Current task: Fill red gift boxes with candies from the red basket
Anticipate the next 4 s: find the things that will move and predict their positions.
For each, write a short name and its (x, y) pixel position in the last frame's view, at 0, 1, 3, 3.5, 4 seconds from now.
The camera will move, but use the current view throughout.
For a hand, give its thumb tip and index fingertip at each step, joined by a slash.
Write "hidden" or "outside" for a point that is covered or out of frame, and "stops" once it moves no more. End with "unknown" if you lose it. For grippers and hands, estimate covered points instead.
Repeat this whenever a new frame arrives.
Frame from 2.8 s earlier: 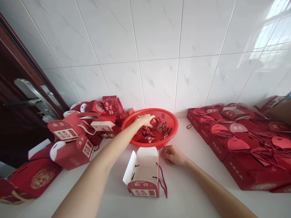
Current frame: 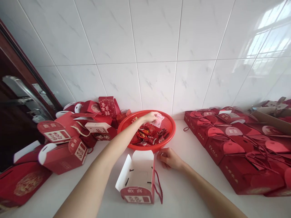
pale pink candy packet: (157, 119) (149, 120) (161, 120) stops
left hand: (158, 121)/(161, 119) (147, 114)/(149, 116) (142, 134)/(141, 129) (144, 137)/(143, 134) (147, 123)/(147, 123)
right hand: (158, 159)/(159, 160) (149, 120)/(151, 122) (159, 117)/(161, 117) stops

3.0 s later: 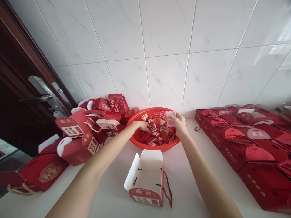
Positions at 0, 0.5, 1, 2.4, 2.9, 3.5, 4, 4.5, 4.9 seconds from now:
dark red candy packet with white lettering: hidden hidden hidden hidden (152, 122) (165, 115) (166, 117) stops
left hand: (150, 131)/(149, 127) (152, 135)/(151, 132) (155, 121)/(155, 121) (152, 137)/(151, 135) (158, 118)/(155, 123) (164, 128)/(166, 125) (154, 142)/(149, 138) (147, 135)/(153, 138) (158, 133)/(154, 133)
right hand: (168, 115)/(170, 115) (168, 115)/(170, 115) (169, 116)/(171, 116) (170, 115)/(171, 115) (169, 116)/(170, 116) (171, 114)/(174, 114) (173, 114)/(174, 114) stops

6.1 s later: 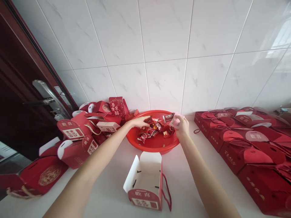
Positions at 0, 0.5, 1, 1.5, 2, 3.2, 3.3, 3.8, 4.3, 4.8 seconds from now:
pale pink candy packet: (176, 122) (173, 123) (172, 123) (163, 144) (163, 141) (166, 141) (166, 141) (166, 146) (164, 147) (151, 153)
dark red candy packet with white lettering: (169, 117) (166, 120) (165, 127) (160, 160) (157, 153) (160, 150) (160, 151) (156, 159) (156, 158) (150, 177)
small orange-red wrapped candy: hidden (148, 126) (142, 131) (142, 139) (146, 135) (146, 137) (145, 137) (144, 137) (133, 149) (140, 185)
left hand: (150, 127)/(150, 117) (148, 127)/(150, 116) (141, 129)/(145, 119) (145, 143)/(146, 124) (150, 140)/(152, 133) (148, 141)/(149, 133) (148, 142)/(149, 134) (146, 140)/(148, 127) (141, 160)/(147, 147) (135, 180)/(137, 167)
right hand: (176, 116)/(177, 116) (171, 117)/(174, 117) (168, 117)/(166, 115) (157, 145)/(155, 143) (154, 140)/(154, 139) (158, 137)/(160, 137) (159, 137)/(163, 139) (159, 153)/(157, 152) (157, 152)/(158, 150) (150, 162)/(145, 162)

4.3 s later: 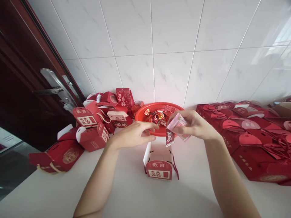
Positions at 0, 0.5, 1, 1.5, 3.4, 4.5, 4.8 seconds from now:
red gift box with white label and red cord: (159, 161) (159, 161) (160, 162) (160, 163) hidden (181, 163) (180, 162)
pale pink candy packet: (179, 126) (166, 132) (164, 141) (163, 135) (169, 175) hidden hidden
dark red candy packet with white lettering: (170, 137) (164, 152) (159, 166) (159, 166) (159, 166) hidden hidden
small orange-red wrapped candy: (150, 130) (157, 158) (157, 158) (157, 158) hidden hidden hidden
left hand: (156, 139)/(160, 130) (152, 154)/(151, 146) (156, 174)/(144, 158) (154, 176)/(148, 162) unknown
right hand: (173, 129)/(173, 129) (165, 139)/(162, 139) (163, 147)/(159, 147) (162, 136)/(166, 137) (183, 181)/(172, 175) (187, 150)/(184, 140) (193, 150)/(186, 146)

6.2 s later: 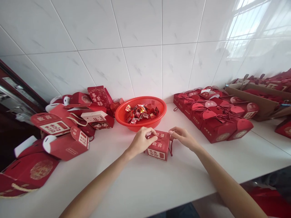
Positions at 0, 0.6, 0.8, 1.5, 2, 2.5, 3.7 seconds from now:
red gift box with white label and red cord: (159, 145) (157, 145) (157, 144) (157, 145) (155, 143) (161, 141) (167, 141)
left hand: (157, 137)/(155, 137) (155, 136)/(153, 138) (154, 135)/(152, 139) (142, 124)/(147, 122) (145, 128)/(151, 117) (161, 141)/(154, 122) (168, 146)/(164, 130)
right hand: (168, 131)/(169, 135) (171, 134)/(167, 130) (175, 125)/(171, 119) (154, 133)/(153, 134) (149, 132)/(157, 133) (155, 123)/(158, 127) (171, 126)/(169, 128)

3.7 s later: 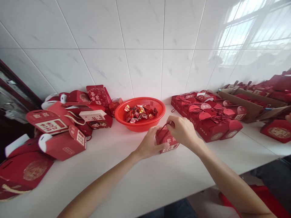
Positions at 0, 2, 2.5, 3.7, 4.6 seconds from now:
red gift box with oval window: (95, 108) (95, 108) (95, 108) (91, 93) (145, 148)
left hand: (168, 144)/(164, 129) (170, 167)/(174, 169) (163, 175)/(167, 174) (70, 76)/(71, 77) (147, 133)/(148, 135)

